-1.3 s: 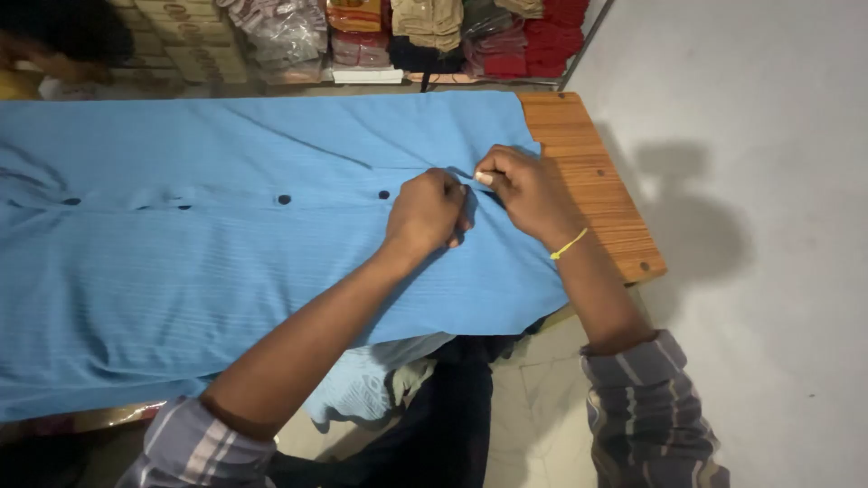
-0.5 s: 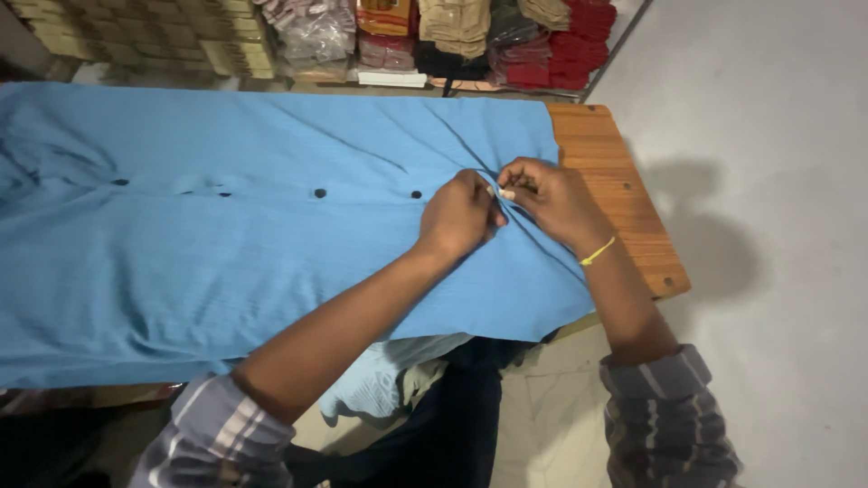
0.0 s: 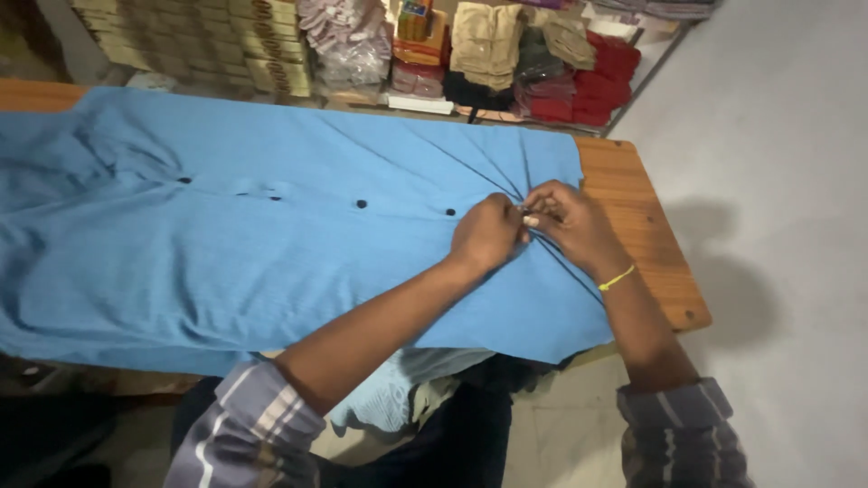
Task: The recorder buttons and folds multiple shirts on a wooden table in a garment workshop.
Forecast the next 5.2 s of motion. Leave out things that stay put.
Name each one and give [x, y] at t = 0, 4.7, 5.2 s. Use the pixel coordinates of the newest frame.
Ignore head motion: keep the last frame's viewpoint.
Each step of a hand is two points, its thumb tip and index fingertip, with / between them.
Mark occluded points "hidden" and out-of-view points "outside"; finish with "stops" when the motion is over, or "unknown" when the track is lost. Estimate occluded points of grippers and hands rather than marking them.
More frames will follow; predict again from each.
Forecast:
blue button-up shirt: [312, 230] [333, 255] [338, 243]
left hand: [520, 210]/[514, 226] [143, 145]/[154, 126] unknown
right hand: [526, 219]/[527, 206] [611, 189]/[620, 174] [641, 178]/[639, 178]

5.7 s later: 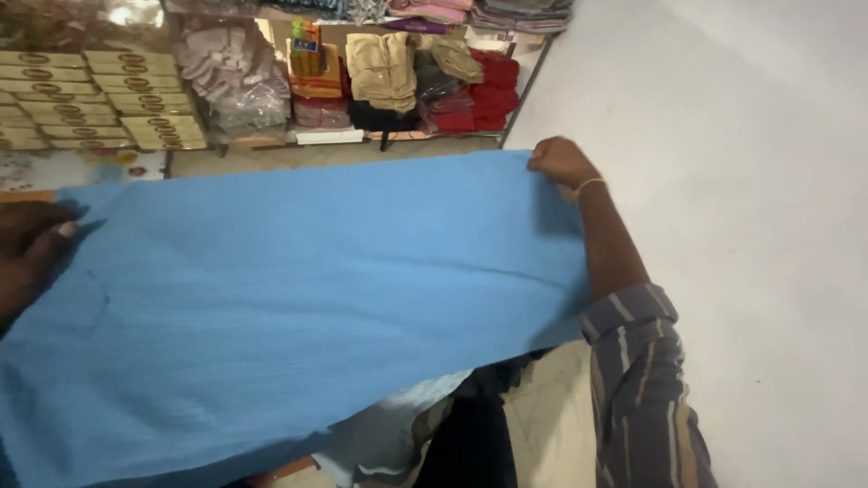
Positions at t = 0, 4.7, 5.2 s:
right hand: [527, 167]/[535, 168] [621, 319]/[622, 321] [513, 161]/[527, 161]

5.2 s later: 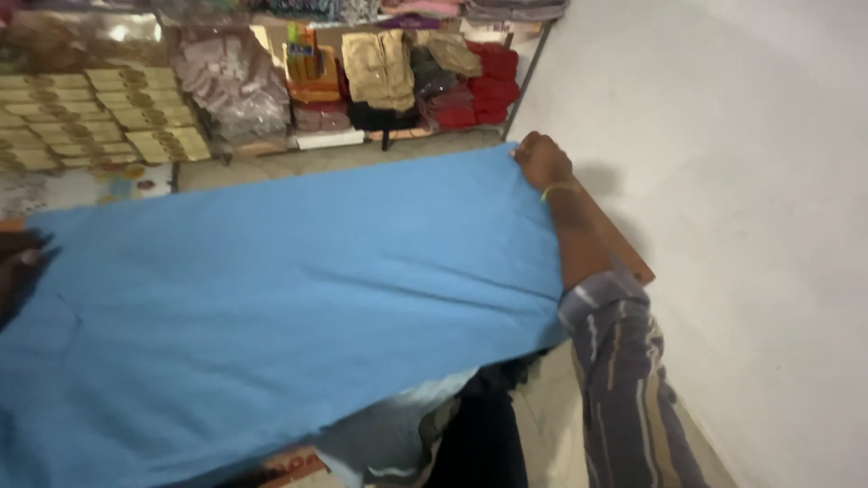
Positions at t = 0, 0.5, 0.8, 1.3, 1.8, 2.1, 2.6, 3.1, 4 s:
blue button-up shirt: [292, 298] [301, 307] [307, 298] [309, 297] [315, 285] [317, 291] [317, 291] [317, 291] [318, 339]
right hand: [511, 150]/[525, 150] [531, 145]/[545, 146] [537, 145]/[555, 154] [496, 169]/[509, 146] [506, 158]/[516, 133] [507, 175]/[513, 151] [538, 162]/[539, 140] [596, 327]/[579, 305] [674, 333]/[666, 343]

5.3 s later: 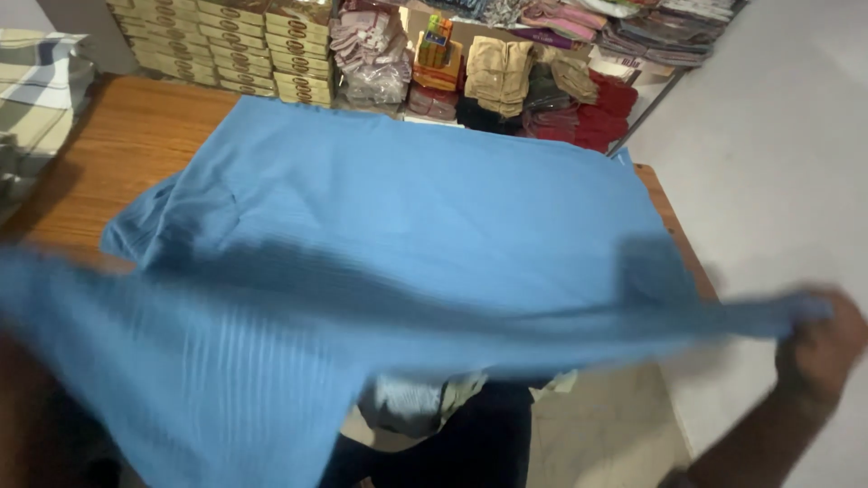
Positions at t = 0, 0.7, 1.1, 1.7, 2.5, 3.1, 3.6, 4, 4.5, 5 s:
blue button-up shirt: [400, 264] [392, 221] [401, 225] [391, 225] [391, 225] [395, 234] [396, 240] [391, 229] [387, 222] [389, 222]
right hand: [791, 303]/[785, 316] [674, 264]/[697, 260] [642, 235]/[650, 217] [590, 243]/[596, 215] [512, 245]/[531, 210] [620, 155]/[616, 151] [613, 191]/[611, 182] [623, 176]/[626, 177] [631, 175]/[625, 174] [622, 179]/[624, 178]

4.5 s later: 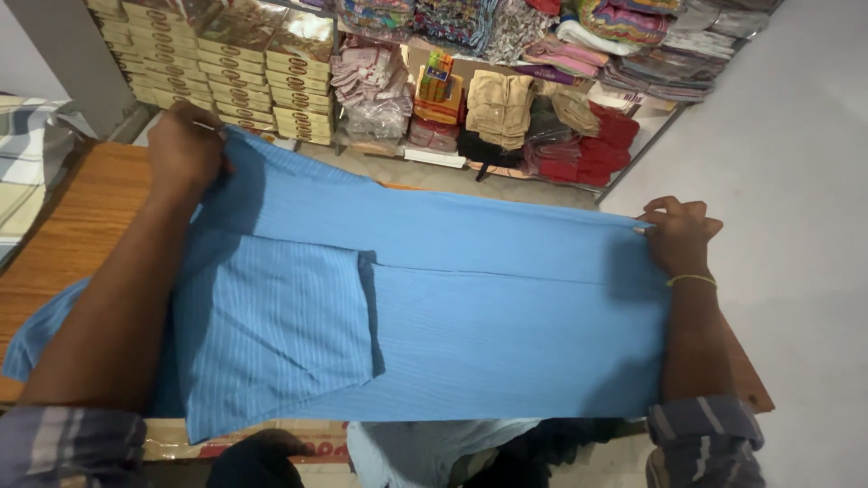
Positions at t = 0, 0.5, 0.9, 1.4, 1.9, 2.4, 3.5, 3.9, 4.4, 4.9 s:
blue button-up shirt: [393, 298] [395, 296] [402, 295] [394, 357] [367, 342] [367, 340] [346, 341] [318, 347] [358, 336] [378, 288]
left hand: [221, 133]/[217, 131] [216, 133]/[221, 147] [227, 133]/[224, 136] [87, 276]/[84, 272] [150, 358]/[118, 353] [139, 364]/[108, 344] [167, 305]/[147, 287] [156, 300]/[140, 279] [251, 332]/[220, 268] [255, 269]/[243, 213]
right hand: [647, 225]/[641, 223] [638, 229]/[640, 226] [644, 234]/[636, 231] [732, 332]/[714, 313] [634, 297]/[646, 269] [373, 368]/[365, 338] [320, 300]/[314, 286] [324, 324]/[320, 288] [403, 374]/[393, 336] [589, 296]/[595, 265]

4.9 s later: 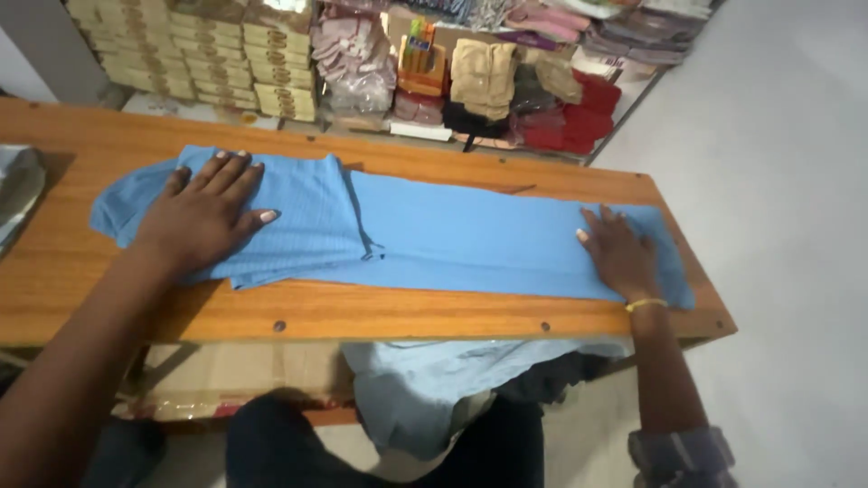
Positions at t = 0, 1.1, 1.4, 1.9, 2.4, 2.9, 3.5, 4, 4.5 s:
blue button-up shirt: [387, 230] [366, 226] [374, 229] [388, 230] [345, 226] [329, 228] [329, 228] [329, 228] [333, 247]
left hand: [268, 215]/[253, 163] [284, 168]/[282, 154] [275, 170]/[270, 160] [256, 173]/[245, 165] [259, 171]/[245, 161] [253, 172]/[242, 157] [258, 177]/[247, 163] [265, 174]/[266, 156] [396, 249]/[404, 240]
right hand: [581, 240]/[587, 212] [661, 209]/[669, 217] [630, 212]/[658, 222] [672, 173]/[692, 176] [401, 193]/[427, 188] [518, 270]/[522, 236] [460, 254]/[472, 197] [494, 249]/[498, 220] [435, 250]/[441, 237]

